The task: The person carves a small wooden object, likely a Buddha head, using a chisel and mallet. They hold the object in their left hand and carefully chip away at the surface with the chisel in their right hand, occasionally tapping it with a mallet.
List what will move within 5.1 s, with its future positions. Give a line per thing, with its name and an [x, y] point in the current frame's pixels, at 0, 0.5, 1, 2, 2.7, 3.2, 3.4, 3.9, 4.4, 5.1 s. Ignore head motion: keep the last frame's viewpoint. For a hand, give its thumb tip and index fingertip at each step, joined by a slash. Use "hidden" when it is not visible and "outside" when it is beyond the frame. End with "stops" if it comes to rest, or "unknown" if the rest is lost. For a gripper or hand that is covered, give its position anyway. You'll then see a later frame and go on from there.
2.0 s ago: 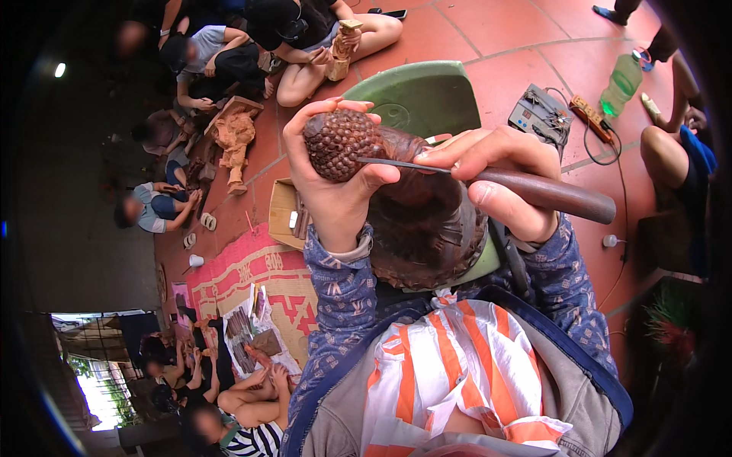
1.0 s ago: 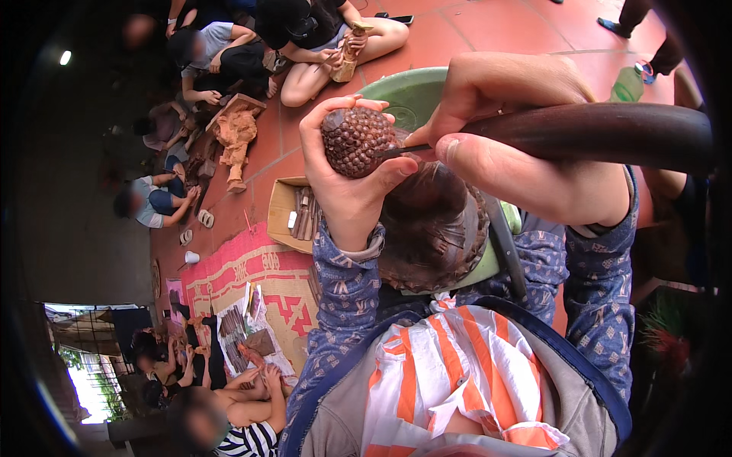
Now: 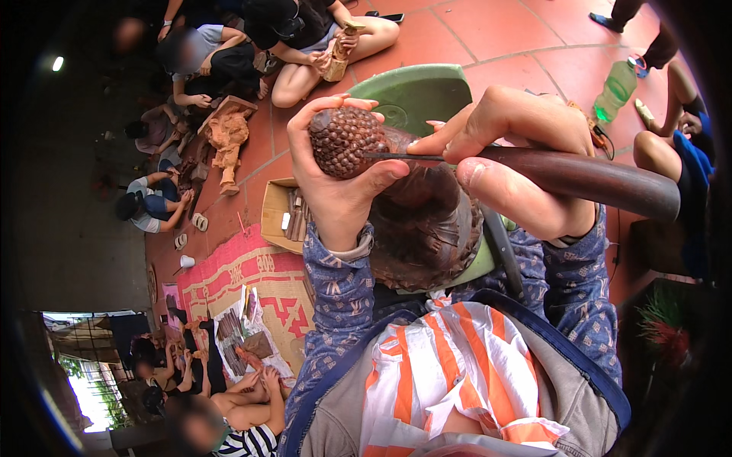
wood-handled carving chisel: [512, 163] [518, 153] [477, 49] [509, 116] [457, 58] [493, 89] [493, 94] [493, 84] [503, 77] [475, 164]
left hand: [419, 170]/[335, 98] [428, 175]/[336, 103] [425, 165]/[341, 97] [408, 142]/[338, 95] [414, 137]/[334, 95] [415, 151]/[336, 97] unknown
right hand: [468, 180]/[467, 157] [454, 168]/[457, 156] [413, 88]/[424, 92] [464, 145]/[450, 125] [425, 131]/[421, 107] [463, 124]/[461, 110] [456, 130]/[454, 117] [447, 132]/[446, 114] [475, 127]/[458, 104] [478, 191]/[477, 174]

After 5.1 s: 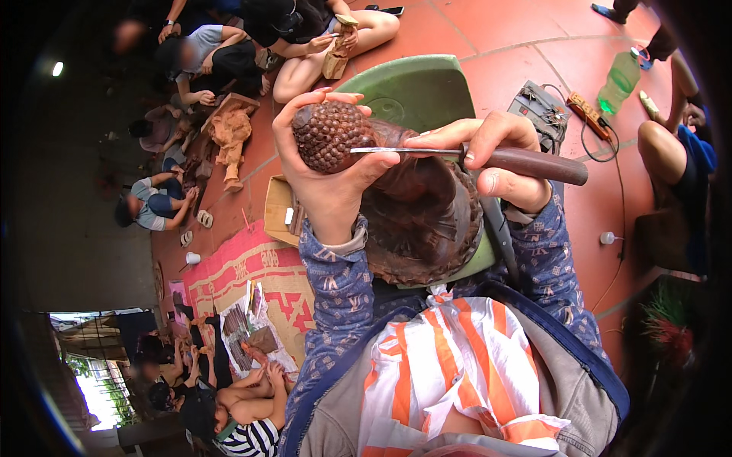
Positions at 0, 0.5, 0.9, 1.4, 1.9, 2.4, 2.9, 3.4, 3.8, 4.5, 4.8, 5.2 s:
dark wooden Buddha statue: [398, 193] [397, 190] [397, 189] [397, 191] [396, 191] [393, 194] [394, 195] [392, 195] [392, 195] [387, 202] [384, 206] [389, 212]
wood-handled carving chisel: [471, 155] [471, 152] [483, 162] [475, 169] [477, 175] [475, 193] [475, 198] [484, 187] [461, 217] [429, 237] [421, 241] [420, 249]
left hand: [408, 155]/[317, 91] [409, 156]/[316, 90] [407, 161]/[315, 89] [408, 161]/[315, 88] [408, 159]/[316, 90] [402, 188]/[312, 82] [400, 184]/[321, 82] [392, 170]/[320, 85] [391, 176]/[320, 84] [387, 195]/[319, 83] [390, 190]/[319, 87] [389, 220]/[322, 84]
right hand: [475, 185]/[474, 166] [474, 177]/[469, 164] [477, 217]/[483, 195] [464, 202]/[465, 184] [461, 207]/[465, 188] [463, 242]/[457, 197] [460, 225]/[443, 201] [446, 238]/[453, 194] [466, 260]/[422, 219] [400, 289]/[411, 234] [380, 277]/[405, 239] [378, 276]/[404, 247]

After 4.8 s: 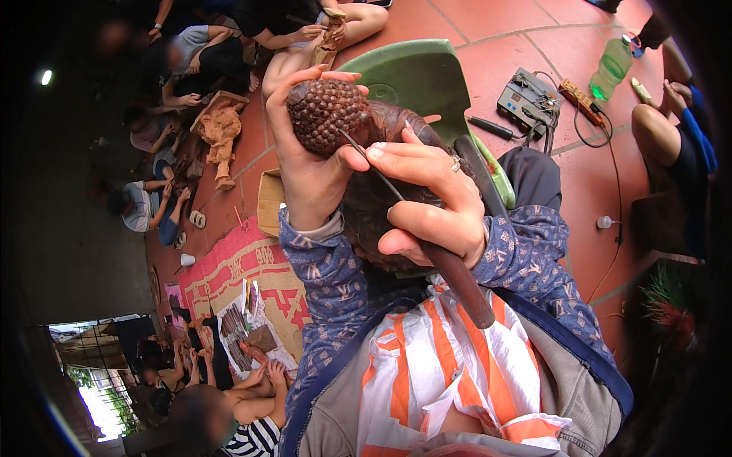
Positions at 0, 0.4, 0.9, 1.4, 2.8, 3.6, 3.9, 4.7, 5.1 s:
dark wooden Buddha statue: [375, 183] [381, 189] [384, 174] [388, 167] [394, 158] stops
wood-handled carving chisel: [416, 219] [416, 228] [453, 190] [453, 175] [458, 145] [470, 150] [459, 157] [463, 151] [471, 125]
left hand: [381, 164]/[305, 66] [381, 194]/[308, 63] [389, 154]/[301, 71] [389, 151]/[294, 75] [396, 142]/[296, 83] [388, 159]/[293, 83] [388, 156]/[291, 83] [395, 142]/[293, 83] [391, 160]/[290, 87]
right hand: [374, 259]/[399, 218] [372, 259]/[398, 226] [445, 221]/[422, 201] [446, 206]/[433, 194] [456, 178]/[451, 165] [456, 181]/[454, 166] [439, 188]/[440, 173] [435, 181]/[440, 162] [454, 168]/[450, 150]

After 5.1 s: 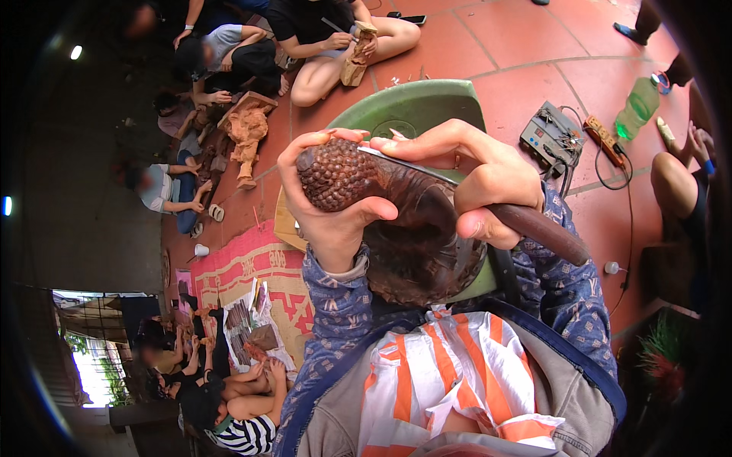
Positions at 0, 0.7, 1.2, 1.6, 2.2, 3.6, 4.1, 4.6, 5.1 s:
dark wooden Buddha statue: [405, 215] [401, 216] [400, 214] [398, 219] [392, 228] [376, 234] [395, 240] [389, 230] [390, 230]
wood-handled carving chisel: [480, 195] [471, 221] [477, 216] [471, 248] [437, 275] [404, 313] [459, 317] [440, 288] [447, 291]
left hand: [405, 218]/[319, 132] [401, 201]/[323, 126] [405, 200]/[327, 127] [404, 208]/[331, 128] [386, 233]/[329, 120] [390, 224]/[348, 116] [401, 238]/[347, 119] [404, 218]/[342, 120] [404, 215]/[340, 120]
right hand: [456, 239]/[459, 213] [440, 258]/[455, 228] [443, 264]/[467, 226] [429, 277]/[466, 232] [394, 292]/[405, 264] [373, 276]/[389, 275] [385, 299]/[428, 278] [394, 274]/[419, 269] [392, 275]/[421, 266]

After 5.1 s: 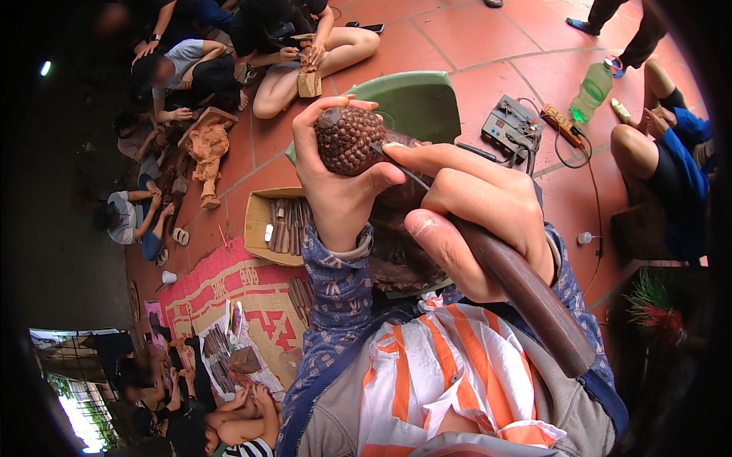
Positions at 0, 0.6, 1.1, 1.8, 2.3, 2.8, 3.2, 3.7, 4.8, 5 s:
wood-handled carving chisel: [471, 233] [519, 211] [464, 213] [461, 224] [468, 204] [475, 185] [469, 163] [468, 150] [473, 171] [477, 169]
left hand: [411, 174]/[335, 97] [416, 185]/[336, 96] [405, 187]/[322, 105] [404, 191]/[321, 106] [406, 187]/[321, 109] [411, 177]/[320, 110] [411, 165]/[327, 110] [406, 159]/[329, 111] [413, 167]/[331, 102] [414, 166]/[332, 101]
right hand: [416, 226]/[440, 216] [460, 225]/[477, 192] [452, 241]/[440, 223] [436, 239]/[441, 223] [442, 219]/[448, 210] [452, 205]/[463, 196] [463, 188]/[458, 178] [452, 177]/[455, 167] [447, 195]/[453, 185] [451, 189]/[455, 184]

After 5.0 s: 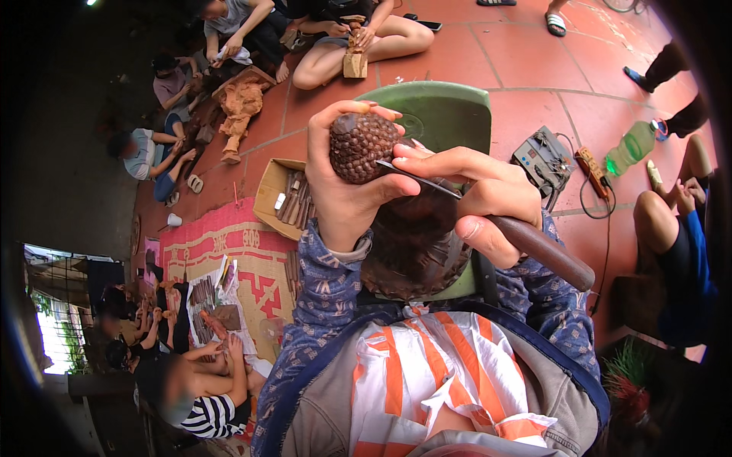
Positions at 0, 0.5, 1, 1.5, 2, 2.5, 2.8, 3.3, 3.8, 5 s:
wood-handled carving chisel: [487, 214] [479, 206] [495, 205] [487, 211] [488, 210] [483, 232] [512, 208] [455, 244] [440, 251] [506, 234]
left hand: [425, 194]/[360, 104] [426, 188]/[356, 107] [423, 200]/[360, 107] [419, 190]/[358, 106] [420, 191]/[358, 108] [417, 196]/[358, 108] [424, 202]/[360, 106] [412, 204]/[360, 99] [409, 202]/[363, 101] [432, 188]/[365, 100]
right hand: [454, 228]/[462, 221] [457, 229]/[466, 205] [471, 227]/[477, 209] [449, 232]/[464, 218] [449, 232]/[469, 217] [441, 245]/[463, 221] [527, 266]/[490, 202] [419, 251]/[418, 237] [400, 283]/[413, 244] [517, 274]/[500, 259]

